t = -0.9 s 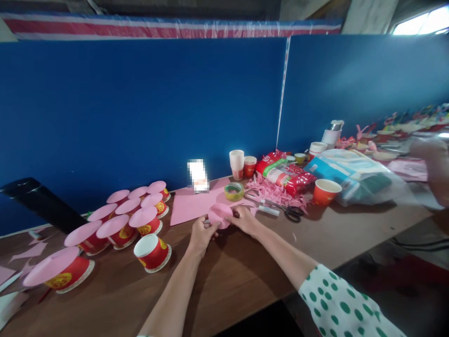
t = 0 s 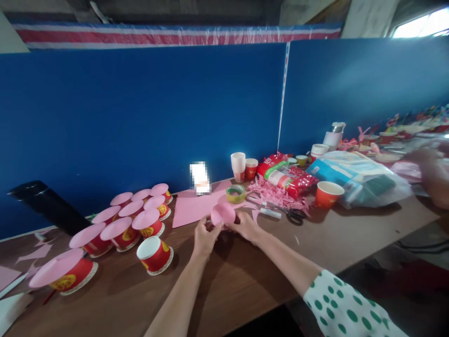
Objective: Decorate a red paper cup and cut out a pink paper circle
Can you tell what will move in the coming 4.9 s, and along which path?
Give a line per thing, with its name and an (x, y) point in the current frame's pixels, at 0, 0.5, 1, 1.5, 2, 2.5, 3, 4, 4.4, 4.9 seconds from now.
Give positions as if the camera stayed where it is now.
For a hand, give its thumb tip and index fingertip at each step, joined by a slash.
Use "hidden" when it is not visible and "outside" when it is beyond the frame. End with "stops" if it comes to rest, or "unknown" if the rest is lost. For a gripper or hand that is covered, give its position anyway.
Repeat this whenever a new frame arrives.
pink paper circle: (222, 215) (220, 221) (225, 227) (226, 234) (228, 236) (229, 239) (232, 240) (230, 240) (229, 241) (227, 237)
left hand: (223, 222)/(218, 217) (221, 223)/(217, 221) (225, 228)/(219, 213) (221, 223)/(219, 215) (223, 226)/(220, 215) (223, 227)/(221, 217) (224, 227)/(221, 217) (224, 228)/(222, 217) (224, 230)/(222, 217) (223, 226)/(223, 226)
right hand: (224, 225)/(224, 222) (223, 228)/(220, 220) (229, 223)/(229, 220) (229, 218)/(226, 212) (227, 222)/(229, 226) stops

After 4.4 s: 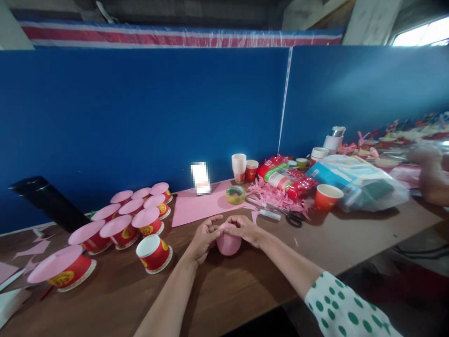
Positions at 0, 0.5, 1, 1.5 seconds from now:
left hand: (224, 229)/(222, 217) (223, 226)/(223, 226) stops

